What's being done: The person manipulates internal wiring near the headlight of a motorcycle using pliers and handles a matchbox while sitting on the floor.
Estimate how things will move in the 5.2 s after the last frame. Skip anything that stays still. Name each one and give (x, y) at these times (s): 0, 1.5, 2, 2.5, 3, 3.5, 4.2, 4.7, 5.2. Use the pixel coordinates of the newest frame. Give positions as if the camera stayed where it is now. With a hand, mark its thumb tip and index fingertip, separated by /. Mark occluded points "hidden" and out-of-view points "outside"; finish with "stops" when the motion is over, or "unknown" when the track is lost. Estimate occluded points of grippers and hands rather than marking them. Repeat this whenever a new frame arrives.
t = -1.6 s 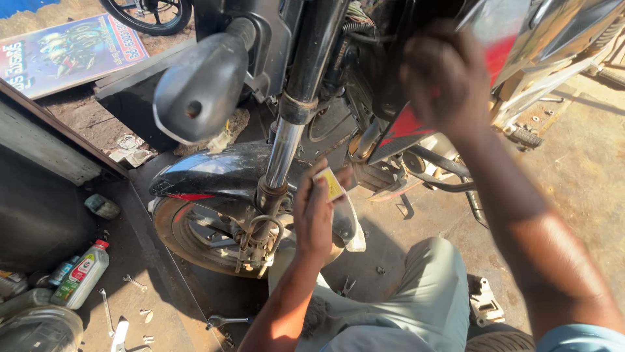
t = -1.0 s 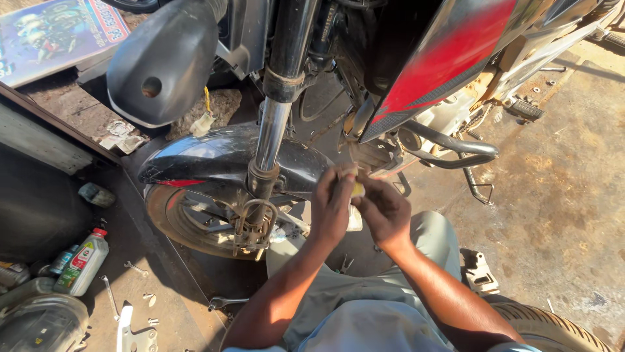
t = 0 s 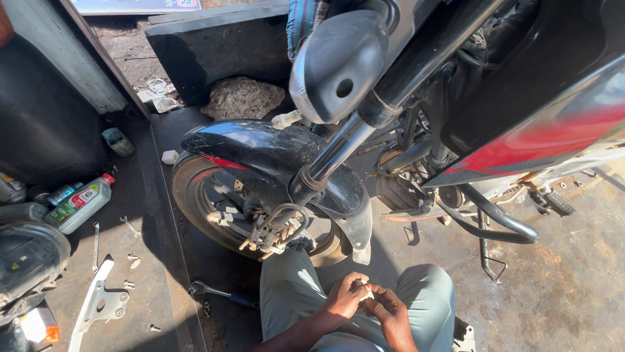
yellow matchbox: (364, 290) (376, 286) (379, 272) (377, 273) (377, 274) (377, 275) (371, 263) (360, 255) (363, 271)
left hand: (368, 287)/(367, 282) (376, 277)/(377, 270) (371, 257)/(377, 254) (372, 263)/(377, 258) (377, 264)/(382, 260) (376, 262)/(384, 256) (370, 254)/(374, 248) (365, 253)/(365, 243) (365, 273)/(369, 254)
right hand: (371, 303)/(369, 289) (381, 295)/(379, 285) (387, 282)/(386, 275) (386, 280)/(384, 273) (384, 280)/(382, 274) (377, 286)/(381, 272) (373, 274)/(374, 262) (375, 271)/(373, 264) (375, 264)/(373, 261)

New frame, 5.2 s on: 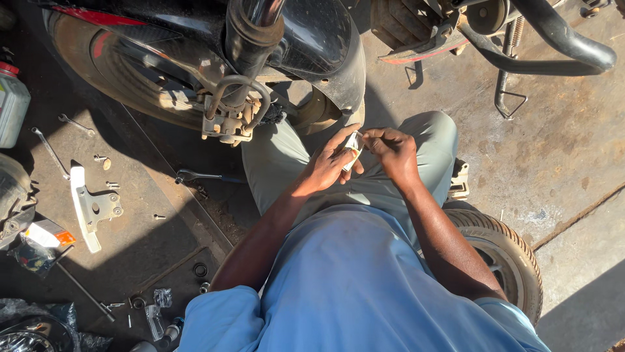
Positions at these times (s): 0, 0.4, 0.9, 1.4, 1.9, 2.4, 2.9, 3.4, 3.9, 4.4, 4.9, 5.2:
yellow matchbox: (353, 150) (354, 157) (353, 151) (355, 133) (364, 142) (417, 55) outside (468, 29) hidden hidden hidden hidden
matchstick: hidden hidden hidden hidden hidden (527, 59) outside outside hidden hidden hidden hidden
left hand: (355, 152)/(360, 127) (359, 154)/(365, 139) (356, 152)/(362, 133) (353, 145)/(359, 118) (360, 158)/(361, 126) (415, 96)/(404, 24) (499, 55)/outside (468, 85)/outside unknown
right hand: (368, 139)/(365, 135) (381, 152)/(360, 138) (376, 151)/(367, 138) (366, 152)/(372, 113) (373, 160)/(374, 123) (535, 74)/(550, 79) (586, 5)/outside outside outside outside outside outside

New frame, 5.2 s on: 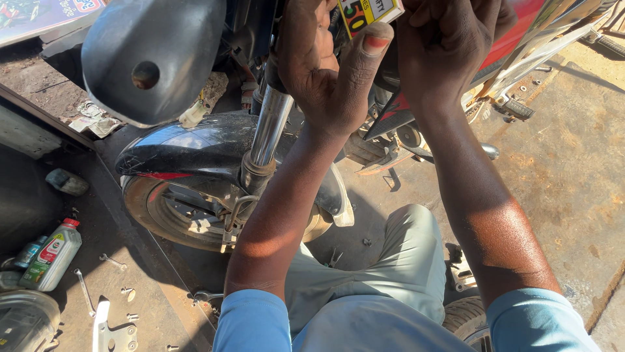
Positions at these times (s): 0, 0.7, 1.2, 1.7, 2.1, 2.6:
yellow matchbox: (369, 10) (358, 14) (316, 43) (312, 60) stops
left hand: (379, 43)/outside (371, 57)/outside (348, 99)/(272, 9) (339, 125)/(266, 23) (342, 126)/(263, 28) (341, 128)/(263, 31)
right hand: (411, 9)/(424, 25) (407, 4)/(415, 7) (372, 29)/(384, 42) outside/(381, 19) outside/(380, 11) outside

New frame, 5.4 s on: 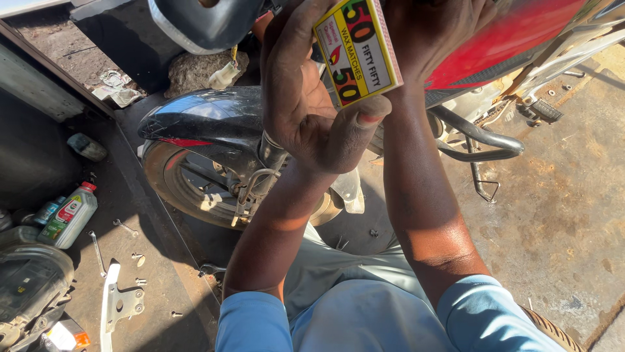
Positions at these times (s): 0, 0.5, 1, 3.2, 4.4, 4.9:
yellow matchbox: (357, 52) (357, 57) (361, 71) (344, 204) (327, 208) (326, 209)
left hand: (387, 119)/(312, 14) (388, 128)/(317, 19) (383, 145)/(320, 30) (358, 215)/(335, 191) (341, 220)/(315, 199) (341, 219)/(314, 197)

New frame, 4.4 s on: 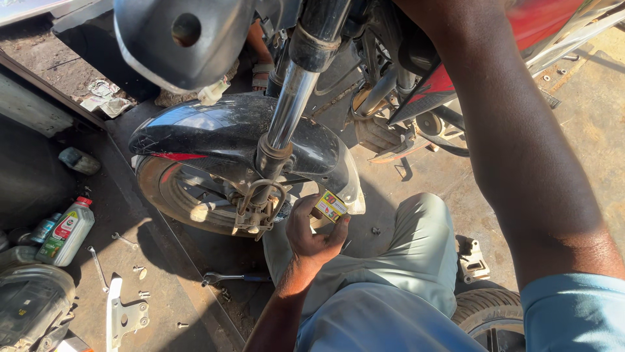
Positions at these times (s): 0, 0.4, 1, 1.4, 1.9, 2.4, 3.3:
yellow matchbox: (331, 205) (330, 206) (308, 210) (294, 217) (290, 215) (385, 56) (372, 1)
left hand: (346, 216)/(318, 196) (346, 215)/(318, 194) (327, 218)/(298, 203) (310, 225)/(279, 211) (295, 221)/(280, 204) (413, 34)/(392, 1) outside

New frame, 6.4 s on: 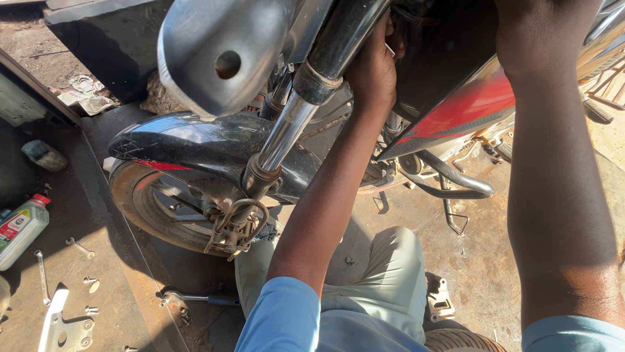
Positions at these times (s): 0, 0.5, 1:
left hand: (382, 13)/(395, 23) (387, 16)/(398, 8) (393, 21)/(403, 6)
right hand: outside/(516, 6) (456, 6)/(459, 4) (433, 14)/(434, 6)

